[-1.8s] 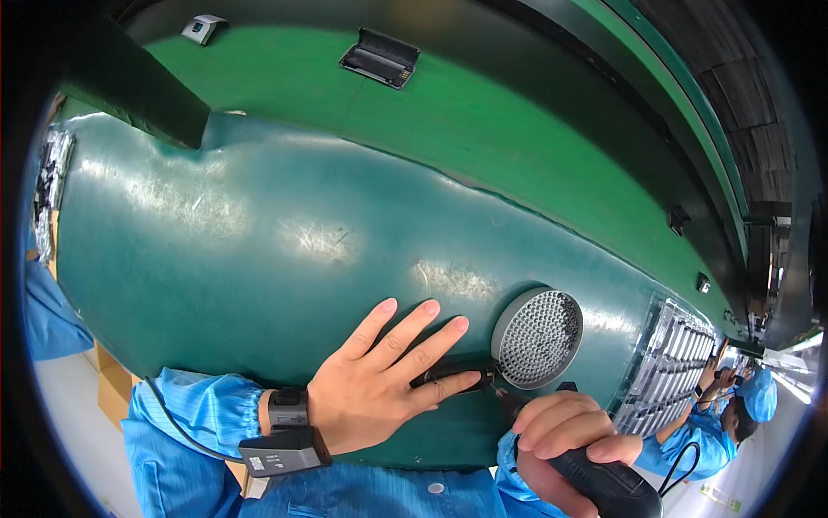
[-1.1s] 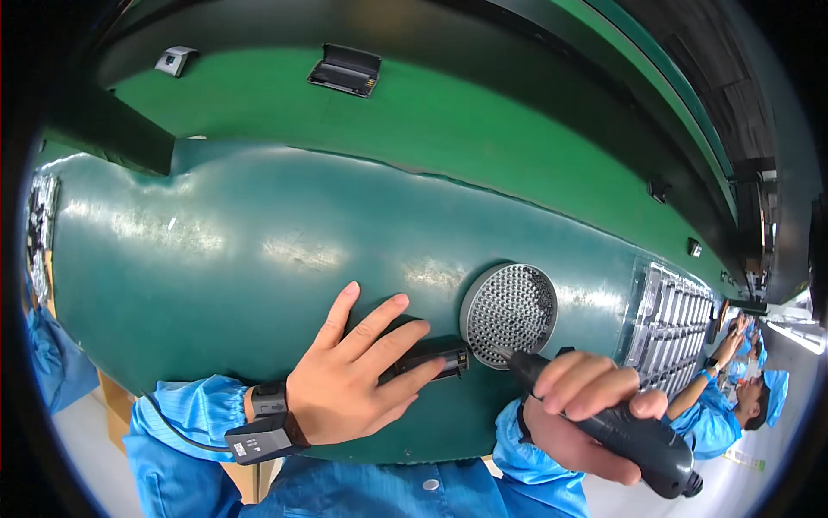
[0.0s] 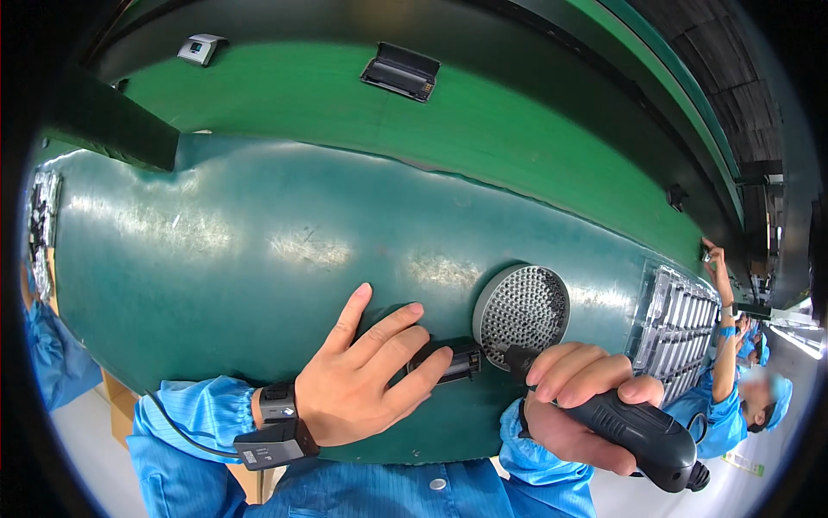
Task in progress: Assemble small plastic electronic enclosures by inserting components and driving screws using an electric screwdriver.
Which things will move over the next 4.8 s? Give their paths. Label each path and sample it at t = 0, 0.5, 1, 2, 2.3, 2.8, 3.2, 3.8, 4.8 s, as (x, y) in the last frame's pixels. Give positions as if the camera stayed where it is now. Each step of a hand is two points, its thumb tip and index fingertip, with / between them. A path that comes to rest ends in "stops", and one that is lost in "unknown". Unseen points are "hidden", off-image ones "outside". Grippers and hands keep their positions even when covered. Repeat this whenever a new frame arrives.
black electric screwdriver: (605, 414) (601, 449) (574, 455) (572, 451) (573, 447) (608, 428) (602, 420) (597, 420) (527, 476)
right hand: (622, 483)/(638, 388) outside/(647, 444) outside/(610, 451) outside/(605, 444) outside/(595, 434) (618, 502)/(649, 410) (611, 490)/(639, 393) (604, 494)/(632, 394) outside/(558, 479)

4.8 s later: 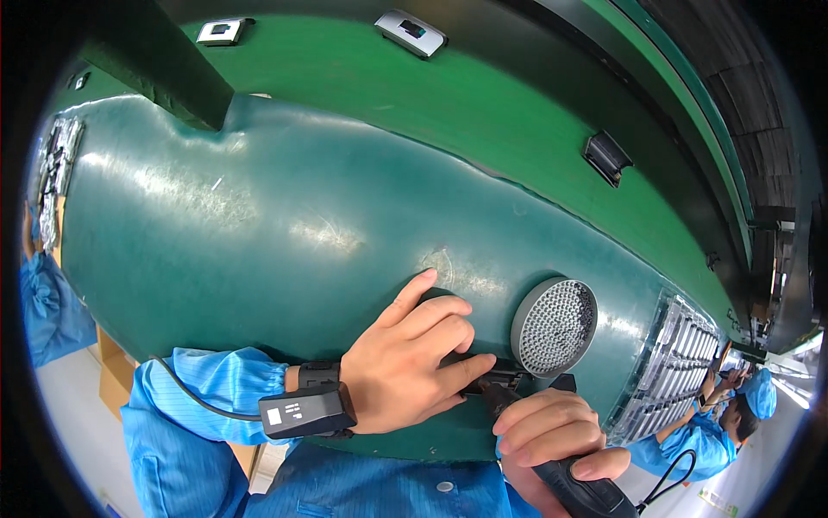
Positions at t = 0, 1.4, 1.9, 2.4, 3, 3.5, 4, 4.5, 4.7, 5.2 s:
black electric screwdriver: (564, 471) (628, 412) (628, 434) (564, 473) (546, 484) (652, 382) (652, 397) (659, 394) (656, 392) (641, 399)
black and silver plastic enclosure: (479, 377) (491, 378) (485, 381) (480, 377) (485, 383) (499, 375) (534, 169) (602, 74) stops
black and silver plastic enclosure: (221, 31) (221, 31) (221, 31) (221, 31) (221, 31) (221, 31) (221, 31) (353, 25) (360, 20) (452, 342)
left hand: (455, 393)/(488, 366) (442, 397)/(483, 367) (444, 394)/(483, 365) (450, 395)/(489, 364) (446, 392)/(485, 363) (431, 392)/(473, 363) (393, 191)/(418, 131) (329, 27)/(301, 9) (340, 29)/(308, 34) (430, 383)/(434, 381)
right hand: outside/(598, 471) (638, 477)/(660, 392) (635, 497)/(664, 416) outside/(602, 470) outside/(552, 476) (691, 430)/(695, 359) (666, 443)/(667, 369) (671, 433)/(665, 358) (667, 434)/(661, 355) (647, 452)/(656, 367)

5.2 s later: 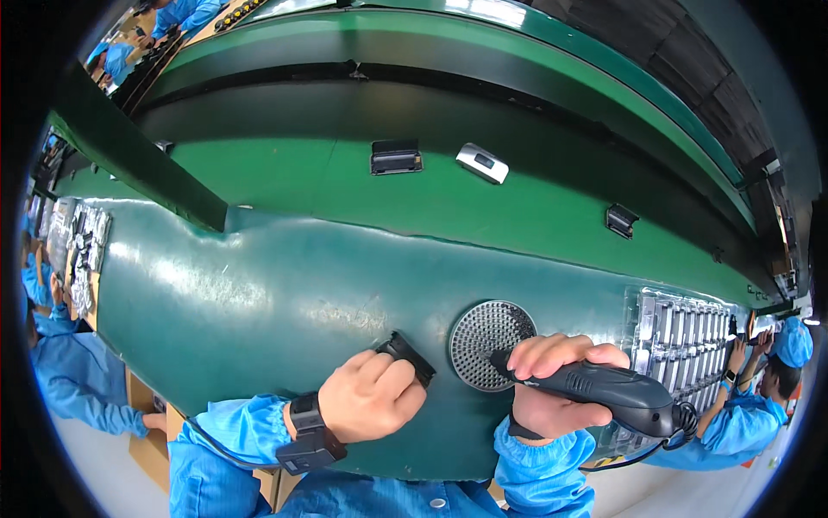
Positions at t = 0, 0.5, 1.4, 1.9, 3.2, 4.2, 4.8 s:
black electric screwdriver: (585, 383) (576, 383) (567, 385) (519, 434) (502, 424) (522, 418) (561, 387)
black and silver plastic enclosure: (406, 359) (399, 371) (405, 375) (400, 369) (401, 369) (390, 370) (398, 364)
left hand: (402, 398)/(402, 394) (399, 398)/(414, 379) (406, 420)/(438, 386) (404, 417)/(435, 384) (405, 419)/(438, 384) (400, 419)/(432, 383) (395, 419)/(403, 366)
right hand: (607, 436)/(599, 350) (601, 438)/(593, 351) (605, 441)/(595, 357) (548, 507)/(551, 410) (515, 500)/(518, 403) (554, 491)/(545, 395) (605, 453)/(600, 350)

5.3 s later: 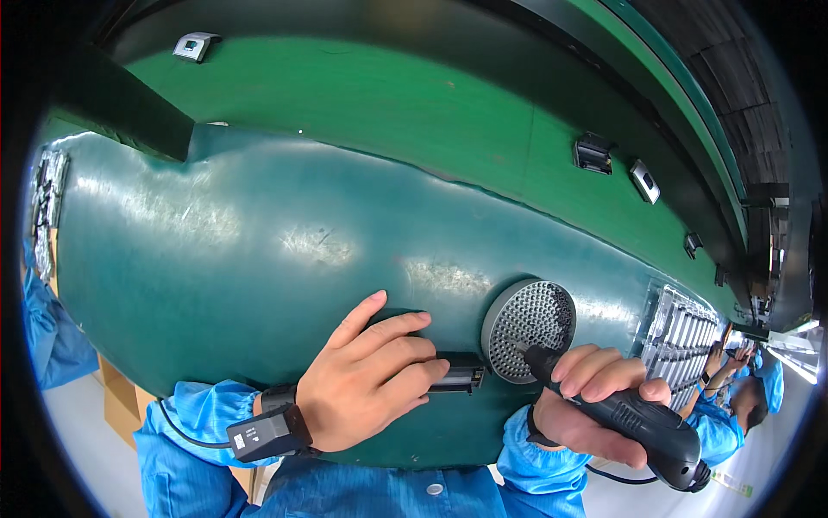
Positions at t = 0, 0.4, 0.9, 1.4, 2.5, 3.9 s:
black electric screwdriver: (617, 409) (616, 410) (538, 462) (530, 466) (618, 400) (562, 455)
right hand: (636, 475)/(658, 384) (630, 487)/(653, 392) outside/(606, 464) outside/(585, 460) (648, 465)/(663, 374) outside/(625, 466)

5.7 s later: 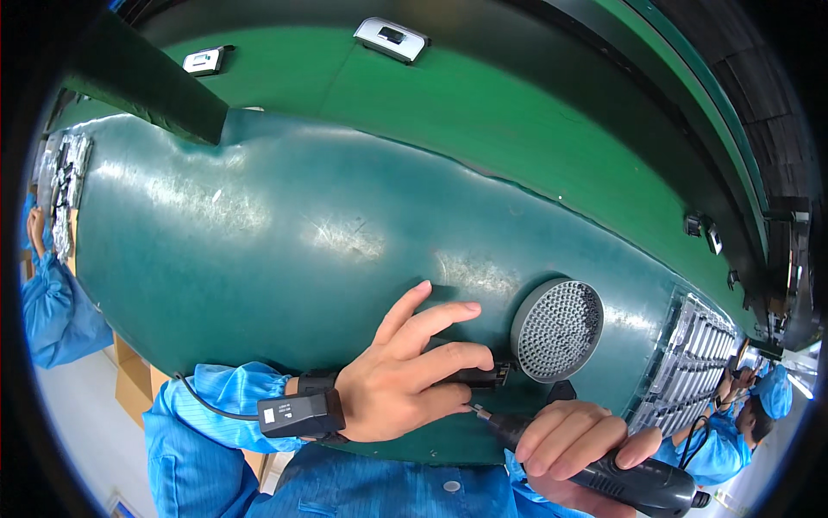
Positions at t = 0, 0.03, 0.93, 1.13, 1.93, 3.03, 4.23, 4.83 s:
black electric screwdriver: (595, 469) (595, 469) (578, 460) (573, 459) (574, 456) (620, 428) (632, 453) (548, 477)
left hand: (454, 412)/(454, 402) (454, 412)/(455, 402) (444, 400)/(476, 357) (443, 397)/(474, 357) (444, 395)/(477, 355) (427, 394)/(459, 362) (456, 393)/(480, 360) (457, 390)/(487, 360)
right hand: outside/(644, 460) outside/(643, 459) outside/(644, 473) outside/(625, 471) outside/(611, 457) (618, 502)/(659, 408) outside/(692, 447) outside/(592, 475)

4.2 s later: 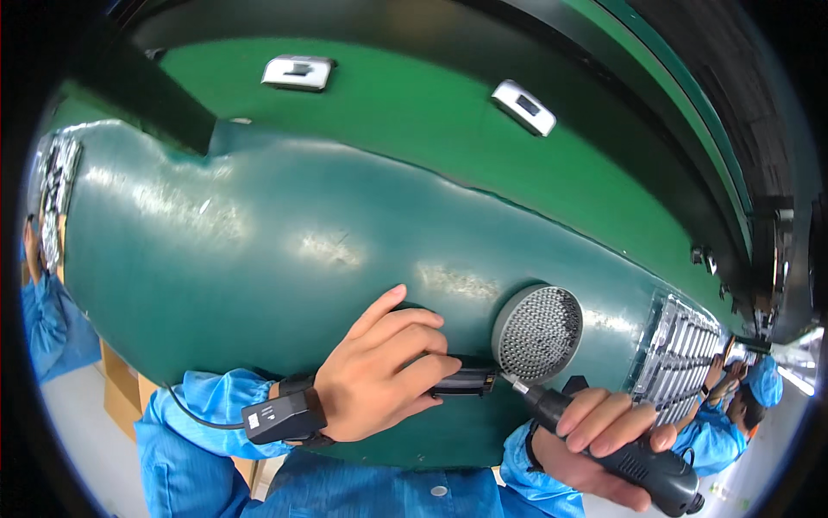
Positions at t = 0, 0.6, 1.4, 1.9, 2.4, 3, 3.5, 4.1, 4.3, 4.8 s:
black electric screwdriver: (608, 444) (532, 475) (610, 436) (635, 375) (637, 375) (637, 377) (637, 379) (634, 376) (645, 421) (625, 418)
black and silver plastic enclosure: (455, 378) (453, 377) (445, 377) (438, 398) (441, 392) (450, 393) (342, 157) (345, 35) stops
black and silver plastic enclosure: (296, 73) (296, 73) (296, 73) (296, 73) (296, 73) (296, 73) (296, 73) (296, 73) (450, 86) (418, 353)
left hand: (428, 399)/(450, 367) (428, 396)/(456, 366) (418, 395)/(445, 362) (394, 375)/(425, 375) (386, 362)/(428, 364) (396, 362)/(437, 358) (319, 127)/(320, 110) (431, 110)/(413, 70) (433, 94)/(425, 61) (417, 390)/(439, 380)
right hand: (633, 517)/(666, 435) outside/(575, 470) (643, 491)/(651, 414) (684, 412)/(685, 344) (677, 406)/(670, 342) unknown

